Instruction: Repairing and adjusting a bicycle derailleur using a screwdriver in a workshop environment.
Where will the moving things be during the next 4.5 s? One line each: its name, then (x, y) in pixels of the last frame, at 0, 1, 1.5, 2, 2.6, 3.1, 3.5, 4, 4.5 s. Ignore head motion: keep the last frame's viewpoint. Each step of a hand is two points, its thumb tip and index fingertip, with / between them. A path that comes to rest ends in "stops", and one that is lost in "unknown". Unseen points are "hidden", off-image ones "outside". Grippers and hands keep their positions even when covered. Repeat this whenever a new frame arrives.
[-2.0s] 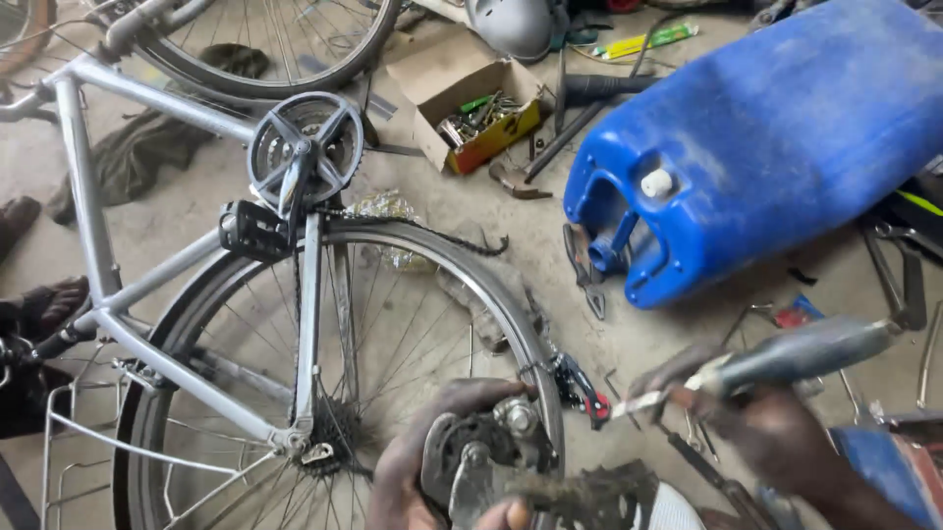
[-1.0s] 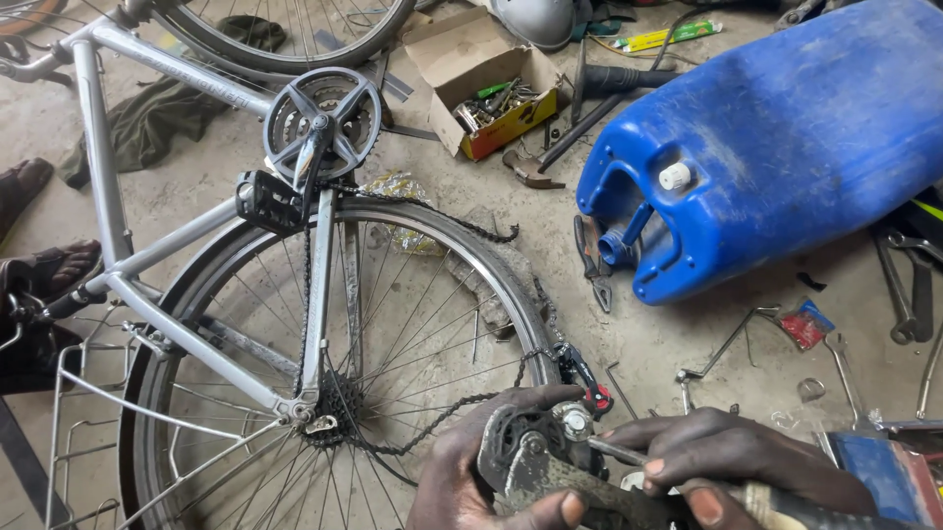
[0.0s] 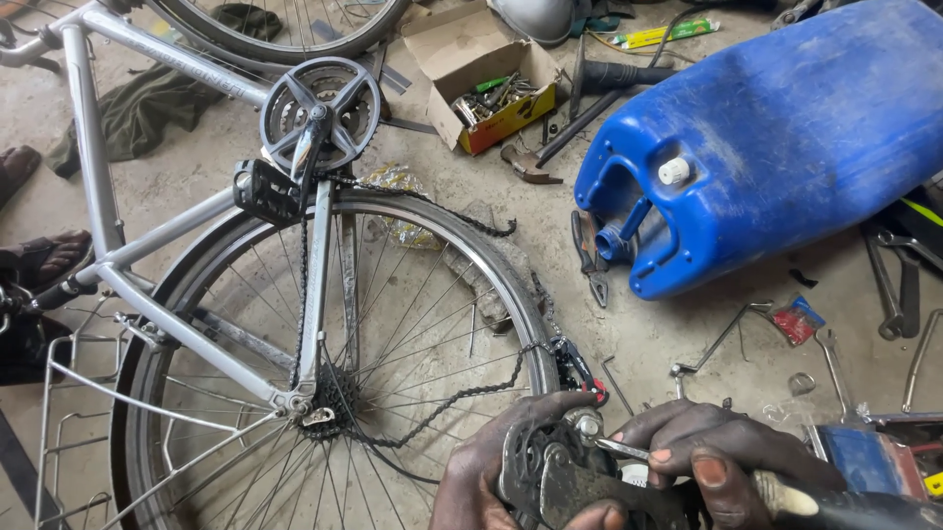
bicycle rear derailleur: (567, 474) (578, 487) (585, 503) (586, 493) (564, 488) (514, 421) outside outside outside
black-handled screwdriver: (788, 498) (788, 519) outside outside (746, 441) (795, 450) hidden hidden hidden
left hand: (621, 496)/(562, 412) (610, 500)/(611, 403) (601, 487)/(620, 429) outside/(608, 390) outside/(542, 422) (438, 442)/(491, 327) outside outside outside
right hand: (700, 439)/(658, 463) (718, 497)/(659, 482) (719, 507)/(662, 498) (711, 491)/(647, 481) (667, 419)/(667, 411) (743, 381)/(666, 304) outside outside outside

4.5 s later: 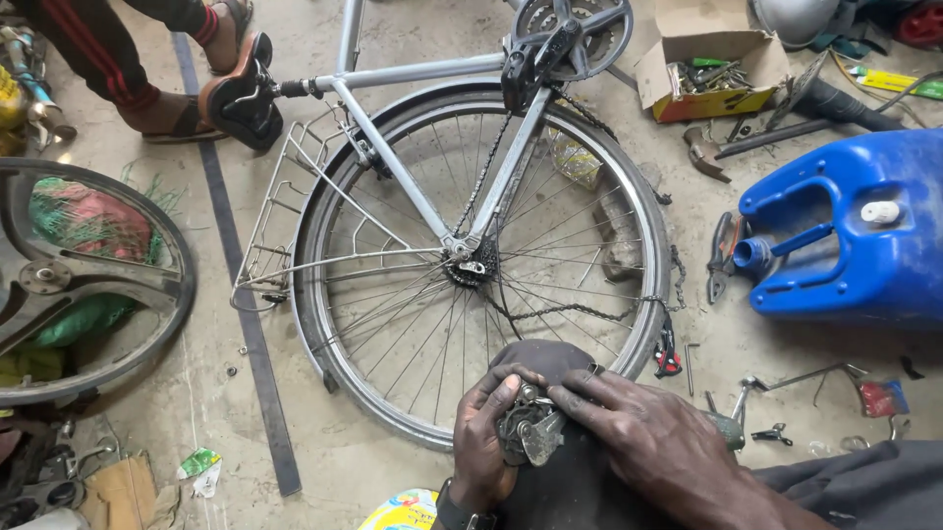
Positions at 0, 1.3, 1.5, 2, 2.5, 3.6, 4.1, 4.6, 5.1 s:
bicycle rear derailleur: (532, 428) (527, 436) (526, 437) (524, 457) (524, 459) (692, 340) (687, 327) (740, 268) outside
black-handled screwdriver: hidden hidden hidden hidden hidden (870, 317) (785, 324) (836, 231) hidden
left hand: (515, 380)/(529, 378) (514, 385)/(530, 392) (513, 386)/(531, 391) (509, 415)/(533, 412) (507, 423)/(533, 418) (688, 298)/(693, 301) (664, 288)/(675, 289) (708, 227)/(717, 228) unknown
right hand: (615, 439)/(552, 390) (618, 450)/(542, 393) (620, 447)/(543, 395) (603, 459)/(542, 418) (599, 456)/(550, 421) (779, 325)/(751, 303) (748, 295)/(736, 294) (747, 200)/(730, 200) unknown

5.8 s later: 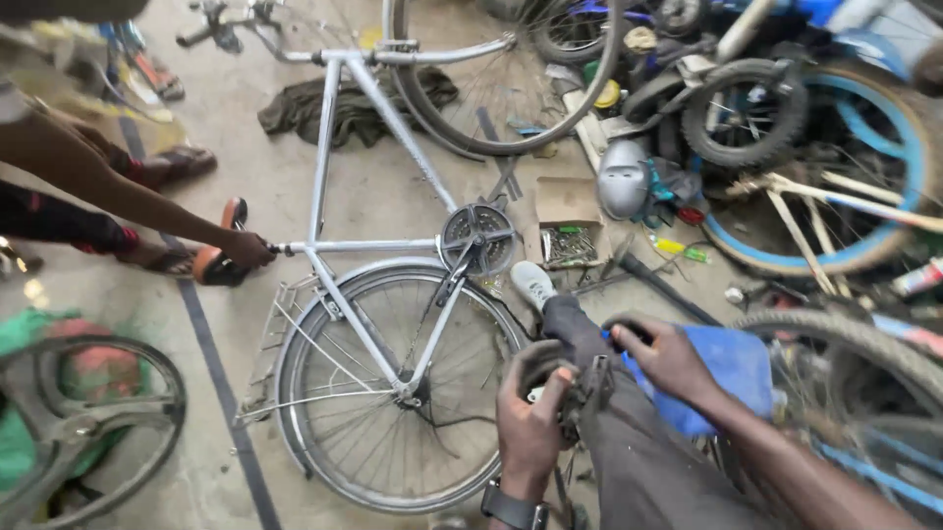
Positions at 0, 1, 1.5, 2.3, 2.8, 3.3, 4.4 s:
bicycle rear derailleur: (567, 395) (489, 259) (600, 333) (673, 400) (683, 396) (693, 394) (668, 384)
clear-handled tester screwdriver: hidden hidden hidden (717, 355) (680, 369) (699, 379) (698, 339)
left hand: (563, 369)/(558, 345) (471, 262)/(465, 246) (587, 330)/(579, 317) (661, 416)/(654, 399) (675, 409)/(664, 391) (690, 406)/(672, 387) (653, 384)/(647, 372)
right hand: (612, 330)/(601, 328) (564, 221)/(558, 211) (565, 214)/(559, 211) (713, 359)/(714, 351) (703, 360)/(699, 354) (726, 370)/(708, 372) (687, 360)/(679, 368)

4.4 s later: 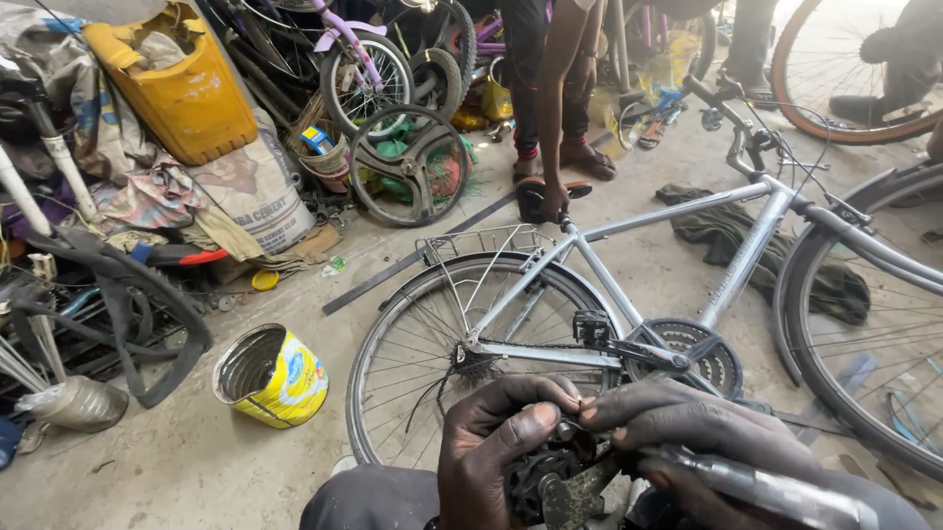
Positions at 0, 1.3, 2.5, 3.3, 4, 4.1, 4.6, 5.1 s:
bicycle rear derailleur: (563, 478) (582, 483) (621, 518) (578, 499) (576, 480) (577, 481) (590, 492) (598, 501)
clear-handled tester screwdriver: (729, 477) (707, 520) outside outside (712, 517) outside outside outside
left hand: (547, 414)/(570, 404) (566, 422)/(593, 416) (604, 454)/(635, 449) (549, 427)/(583, 421) (555, 412)/(583, 411) (555, 413)/(584, 412) (564, 429)/(587, 420) (575, 432)/(598, 428)
right hand: (648, 475)/(611, 443) (641, 473)/(625, 466) outside/(674, 516) outside/(634, 515) (642, 498)/(641, 473) (637, 505)/(632, 478) (623, 512)/(632, 505) (641, 529)/(645, 505)

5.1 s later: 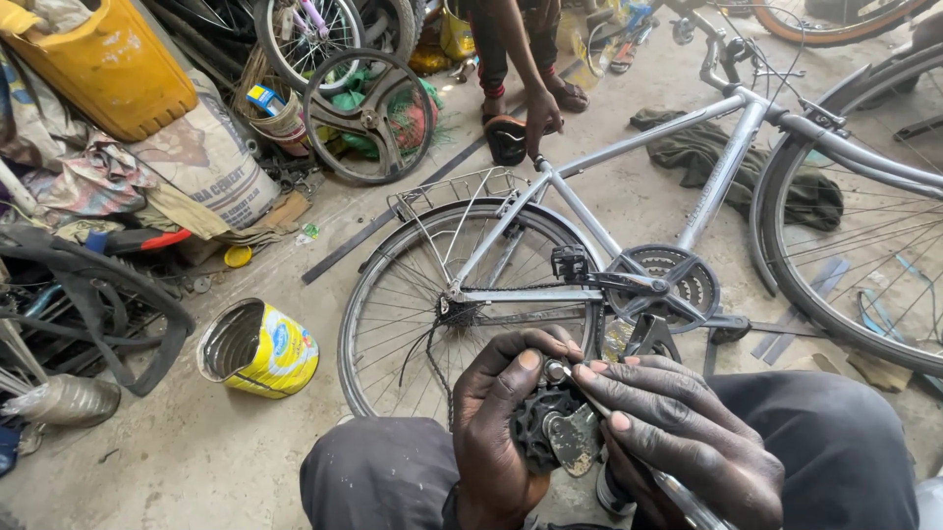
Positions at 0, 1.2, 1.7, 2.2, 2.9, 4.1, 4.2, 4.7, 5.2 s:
bicycle rear derailleur: (560, 425) (567, 439) (572, 445) (568, 448) (555, 445) (559, 467) (554, 467) (563, 481) (564, 473)
clear-handled tester screwdriver: (670, 489) (714, 471) (716, 464) (710, 443) (709, 442) (709, 396) (706, 380) (705, 366) (679, 347)
left hand: (534, 362)/(558, 354) (530, 374)/(559, 366) (535, 380)/(565, 377) (530, 378)/(560, 376) (518, 376)/(542, 368) (524, 395)/(550, 387) (520, 395)/(546, 387) (534, 403)/(560, 402) (533, 388)/(550, 385)
right hand: (603, 447)/(604, 423) (633, 422)/(648, 424) (633, 418)/(661, 415) (631, 409)/(653, 411) (632, 416)/(641, 400) (623, 401)/(634, 383) (620, 387)/(629, 377) (613, 388)/(622, 379) (599, 374)/(607, 369)

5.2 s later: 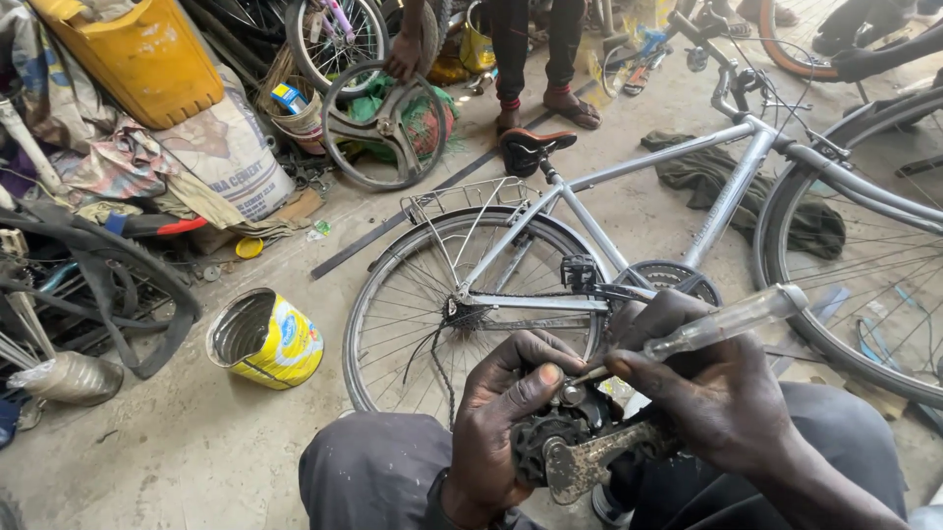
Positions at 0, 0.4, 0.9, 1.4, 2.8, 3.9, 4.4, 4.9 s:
bicycle rear derailleur: (582, 446) (583, 450) (579, 451) (566, 463) (552, 443) (571, 457) (567, 459) (562, 444)
clear-handled tester screwdriver: (693, 336) (688, 333) (683, 332) (749, 425) (663, 487) (714, 393) (705, 429) (718, 460)
left hand: (556, 367)/(571, 367) (561, 378)/(575, 378) (563, 375)/(573, 378) (547, 400)/(572, 402) (545, 378)/(562, 372) (564, 391)/(581, 388) (569, 393)/(585, 393) (551, 377)/(568, 373)
right hand: (618, 358)/(624, 355) (613, 362)/(621, 370) (614, 359)/(605, 373) (641, 432)/(633, 427) (585, 443)/(594, 423) (626, 402)/(623, 393) (606, 430)/(611, 421) (618, 432)/(617, 423)

